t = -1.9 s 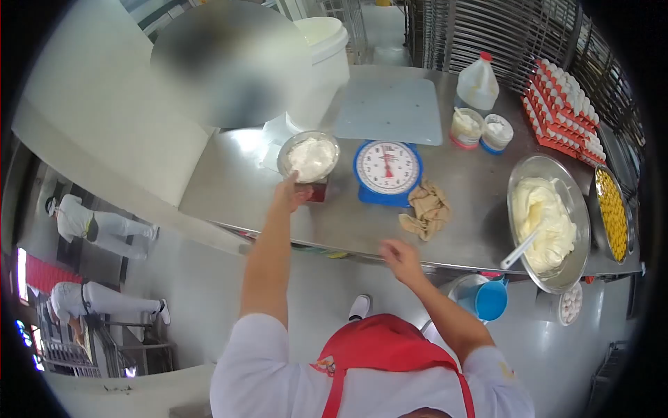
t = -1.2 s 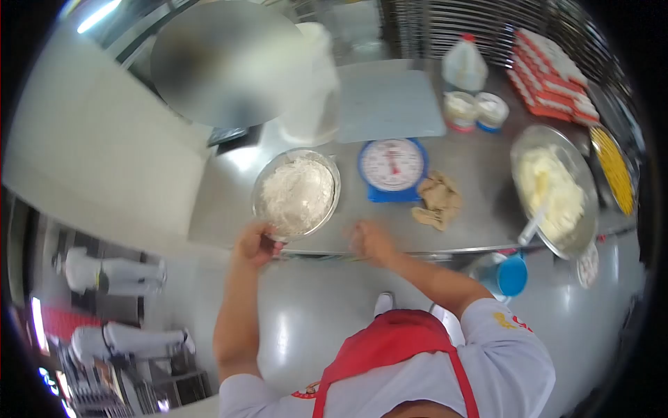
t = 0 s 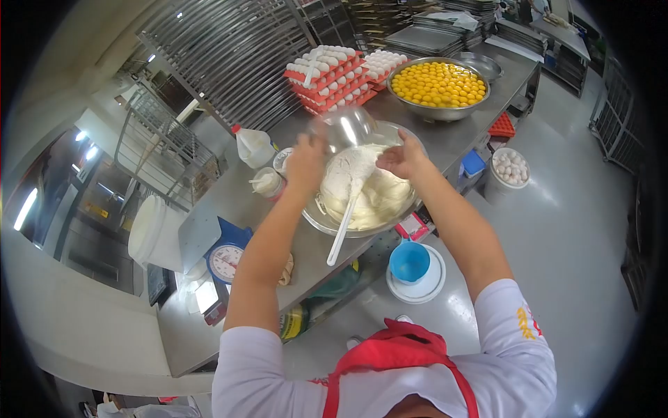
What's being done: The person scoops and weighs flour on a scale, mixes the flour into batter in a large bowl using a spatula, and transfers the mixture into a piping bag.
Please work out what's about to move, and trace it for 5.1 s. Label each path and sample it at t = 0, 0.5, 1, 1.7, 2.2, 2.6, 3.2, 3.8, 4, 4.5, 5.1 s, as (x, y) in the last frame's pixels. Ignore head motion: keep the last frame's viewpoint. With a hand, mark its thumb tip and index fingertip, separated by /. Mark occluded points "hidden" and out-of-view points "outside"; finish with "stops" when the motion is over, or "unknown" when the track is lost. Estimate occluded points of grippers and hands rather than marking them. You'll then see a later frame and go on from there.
small steel bowl: (343, 131) (160, 226) (198, 291) (203, 296) stops
red digital scale: (213, 302) (213, 302) (213, 302) (221, 312) stops
green flour bin: hidden hidden (268, 340) (268, 340) (258, 346) (271, 351) (277, 358) (276, 355) (276, 354) (273, 350) (270, 350)
white plastic scoop: hidden hidden hidden hidden hidden (256, 345) (267, 343) (278, 340) (271, 345) (202, 345) (179, 304)
left hand: (319, 148)/(321, 119) (165, 253)/(162, 249) (198, 304)/(203, 302) (203, 321)/(210, 319) (224, 371)/(228, 379) (251, 355)/(249, 351) (294, 343)/(293, 342) (270, 349)/(267, 346) (260, 359)/(256, 355) (196, 360)/(197, 358) (170, 314)/(171, 312)
right hand: (394, 131)/(385, 155) (293, 175)/(299, 171) (237, 322)/(235, 313) (230, 319)/(226, 307) (258, 330)/(261, 328) (275, 354)/(275, 352) (283, 367)/(287, 363) stops

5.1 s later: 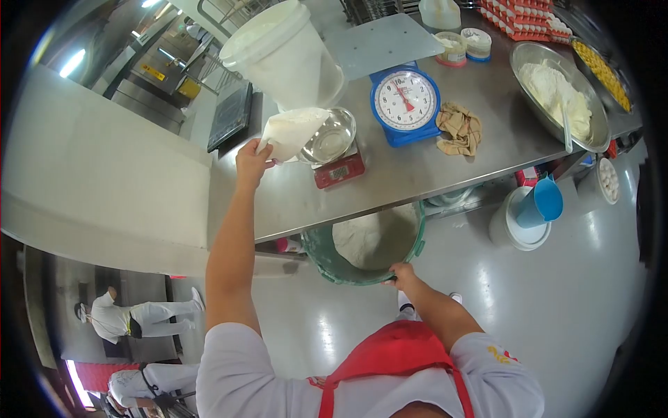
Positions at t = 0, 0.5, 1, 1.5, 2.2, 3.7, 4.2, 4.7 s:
white plastic scoop: (292, 133) (291, 135) (310, 135) (283, 118) (359, 243) (304, 133) (282, 120) (277, 157)
left hand: (270, 145)/(271, 143) (267, 147)/(267, 144) (286, 128)/(287, 123) (261, 128)/(256, 120) (346, 243)/(345, 237) (270, 130)/(276, 124) (254, 126)/(259, 118) (251, 178)/(247, 176)

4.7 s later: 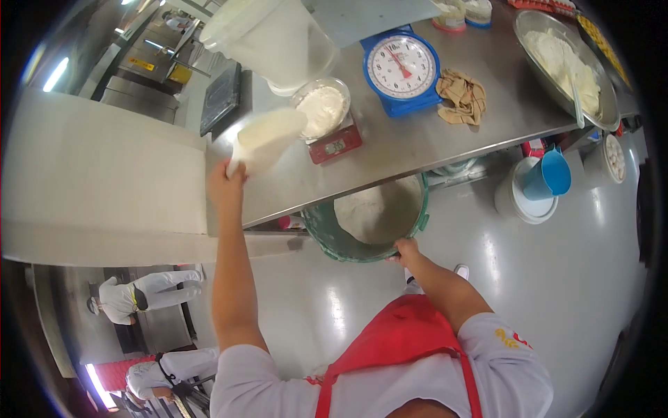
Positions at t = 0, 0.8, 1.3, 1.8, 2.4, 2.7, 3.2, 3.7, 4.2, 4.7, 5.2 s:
white plastic scoop: (267, 139) (355, 181) (385, 198) (315, 203) (271, 117) (273, 117) (271, 117) (270, 119) (270, 116) (268, 119) (253, 124)
left hand: (242, 164)/(238, 161) (383, 189)/(377, 187) (367, 204)/(364, 197) (292, 229)/(287, 224) (244, 134)/(242, 125) (245, 134)/(244, 123) (242, 135)/(241, 123) (242, 140)/(240, 129) (241, 135)/(239, 125) (242, 144)/(238, 134) (242, 152)/(241, 149)

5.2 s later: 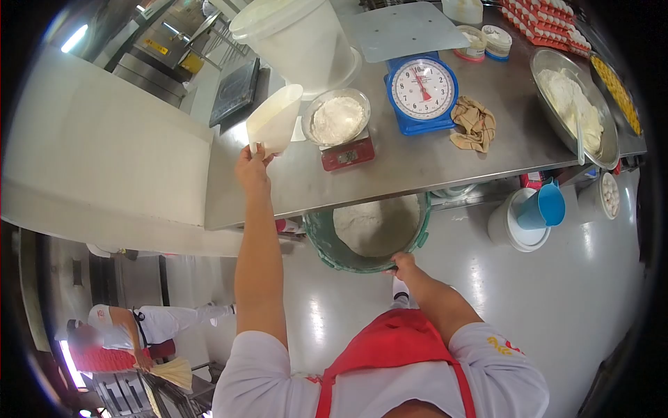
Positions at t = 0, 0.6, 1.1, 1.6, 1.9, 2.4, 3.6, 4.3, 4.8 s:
green flour bin: (367, 231) (373, 232) (364, 229) (359, 227) (347, 218) (499, 192) hidden hidden hidden
white plastic scoop: (274, 119) (320, 216) (377, 228) hidden hidden hidden hidden hidden hidden
white spatula: (579, 137) (579, 137) (579, 137) (579, 137) (579, 137) (579, 137) (584, 111) (603, 143) (583, 127)
left hand: (259, 145)/(258, 143) (289, 229)/(289, 226) (369, 233)/(367, 229) (367, 220)/(358, 211) (356, 237)/(349, 227) (461, 201)/(453, 184) (579, 125)/(572, 109) (608, 150)/(602, 138) (586, 130)/(581, 119)
right hand: (392, 256)/(390, 255) (391, 258)/(391, 255) (382, 247)/(379, 246) (374, 238)/(371, 235) (374, 200)/(367, 201) (512, 237)/(512, 213) unknown

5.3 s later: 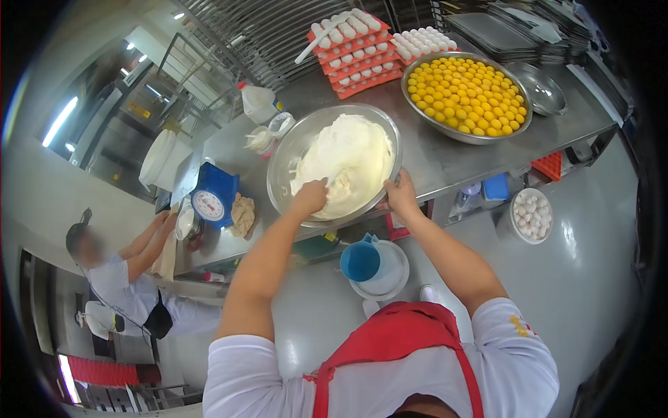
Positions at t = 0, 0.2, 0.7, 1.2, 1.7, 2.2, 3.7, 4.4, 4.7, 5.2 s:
large steel bowl of batter: (334, 165) (331, 166) (335, 168) (335, 166) (336, 160) (338, 160) (345, 154) (339, 168) (338, 165) (338, 171)
white spatula: (328, 183) (303, 196) (339, 185) (335, 205) (308, 205) (313, 184) (356, 170) (358, 197) (301, 197) (364, 194)
left hand: (323, 189)/(326, 178) (291, 208)/(297, 195) (340, 191)/(339, 178) (335, 209)/(340, 198) (298, 216)/(304, 205) (306, 193)/(308, 182) (356, 177)/(355, 164) (362, 197)/(362, 188) (299, 208)/(303, 191) (372, 189)/(369, 181)
right hand: (385, 179)/(392, 168) (399, 149)/(403, 145) (388, 184)/(393, 169) (396, 162)/(392, 151) (396, 149)/(394, 139) (390, 176)/(393, 163) (389, 185)/(399, 168) (400, 175)/(400, 162) (404, 158)/(407, 151) (397, 179)/(396, 165)

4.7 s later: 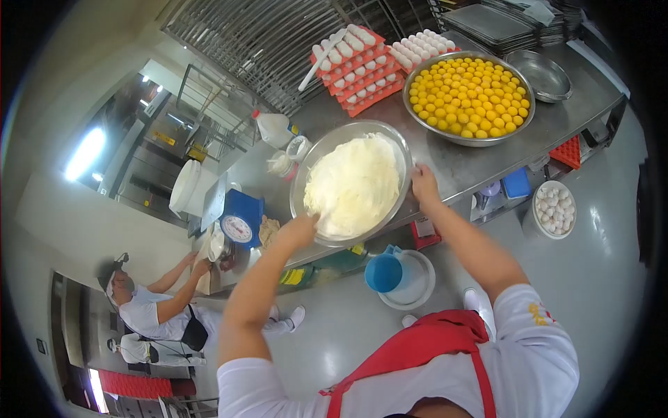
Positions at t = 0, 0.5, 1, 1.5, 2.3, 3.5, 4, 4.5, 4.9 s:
large steel bowl of batter: (351, 183) (351, 189) (346, 193) (357, 183) (354, 178) (349, 192) (351, 181) (348, 196) (354, 182)
white spatula: (317, 216) (374, 209) (329, 240) (359, 196) (329, 208) (352, 230) (333, 204) (361, 224) (322, 224)
left hand: (315, 227)/(319, 211) (379, 204)/(378, 196) (328, 248)/(335, 232) (360, 203)/(355, 192) (321, 220)/(324, 205) (348, 238)/(355, 225) (328, 219)/(329, 204) (367, 227)/(368, 214) (307, 238)/(316, 222)
right hand: (409, 171)/(413, 163) (403, 192)/(401, 178) (403, 169)/(404, 158) (400, 207)/(402, 195) (410, 174)/(420, 163) (401, 176)/(400, 160) (406, 176)/(419, 163) (405, 181)/(404, 164) (409, 162)/(412, 153)

